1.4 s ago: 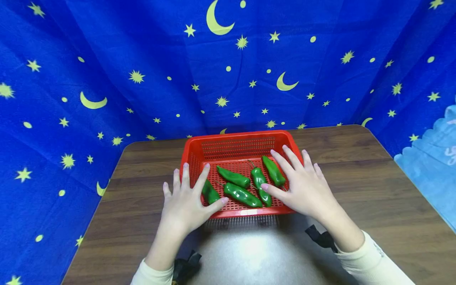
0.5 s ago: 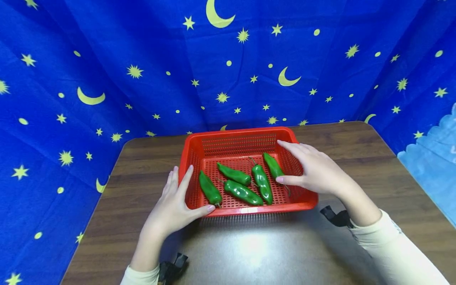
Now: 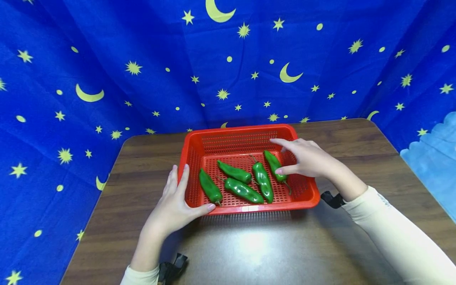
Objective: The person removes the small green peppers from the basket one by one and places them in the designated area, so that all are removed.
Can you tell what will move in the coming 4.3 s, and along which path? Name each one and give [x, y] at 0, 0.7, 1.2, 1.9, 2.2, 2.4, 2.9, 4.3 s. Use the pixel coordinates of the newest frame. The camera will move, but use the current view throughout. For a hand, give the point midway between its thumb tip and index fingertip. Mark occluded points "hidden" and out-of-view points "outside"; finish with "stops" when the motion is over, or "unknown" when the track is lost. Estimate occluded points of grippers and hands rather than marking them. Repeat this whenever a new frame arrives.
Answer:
small green pepper: [275, 165] [275, 165] [272, 165] [271, 160] [273, 151] [278, 145] [313, 136] [331, 169]
right hand: [271, 156] [267, 168] [267, 171] [265, 163] [266, 152] [272, 146] [308, 138] [322, 168]

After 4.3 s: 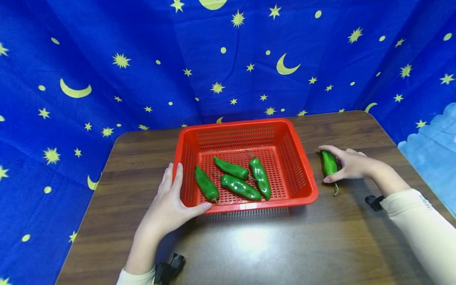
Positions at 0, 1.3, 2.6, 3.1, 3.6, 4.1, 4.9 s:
small green pepper: [261, 177] [261, 177] [259, 178] [259, 176] [264, 163] [273, 152] [312, 140]
right hand: [320, 163] [261, 152] [251, 179] [252, 177] [255, 163] [265, 153] [306, 140]

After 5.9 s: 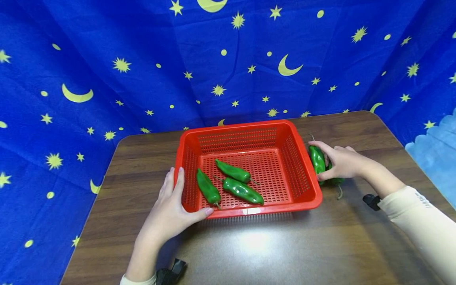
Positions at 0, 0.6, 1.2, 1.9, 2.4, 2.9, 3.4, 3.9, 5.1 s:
small green pepper: [233, 172] [233, 172] [233, 172] [233, 172] [233, 172] [233, 172] [232, 172] [234, 170] [253, 140]
right hand: [311, 161] [309, 165] [310, 141] [269, 133] [242, 152] [229, 167] [227, 175] [229, 174] [250, 143]

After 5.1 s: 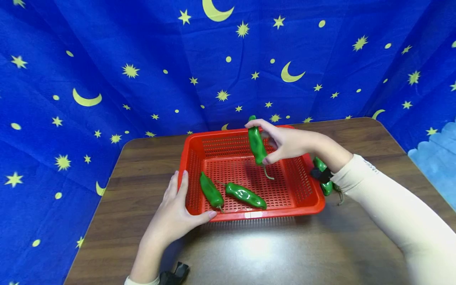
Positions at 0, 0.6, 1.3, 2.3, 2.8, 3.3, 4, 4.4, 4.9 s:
small green pepper: [256, 143] [289, 138] [347, 154] [365, 180] [359, 172] stops
right hand: [253, 146] [284, 140] [343, 150] [356, 174] [346, 149] [288, 136] [245, 170] [237, 193] [238, 202]

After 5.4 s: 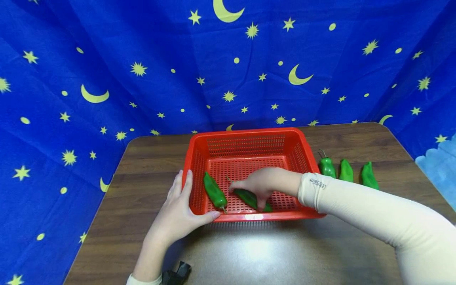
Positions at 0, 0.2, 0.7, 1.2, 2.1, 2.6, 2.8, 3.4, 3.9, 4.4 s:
small green pepper: [250, 199] [251, 193] [263, 168] [309, 158] [362, 171] [368, 181] stops
right hand: [244, 203] [243, 194] [251, 165] [294, 151] [347, 165] [350, 175] [351, 176] [344, 166] [293, 143] [246, 153]

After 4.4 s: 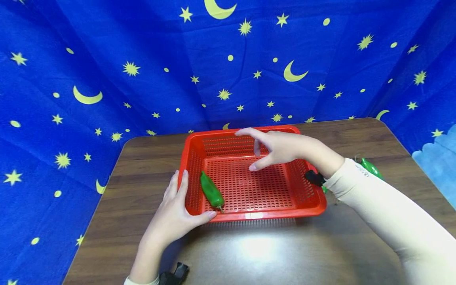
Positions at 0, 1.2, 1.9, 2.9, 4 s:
small green pepper: [212, 191] [210, 190] [218, 192] [250, 154] [354, 148]
right hand: [241, 152] [202, 193] [212, 197] [239, 158] [343, 147]

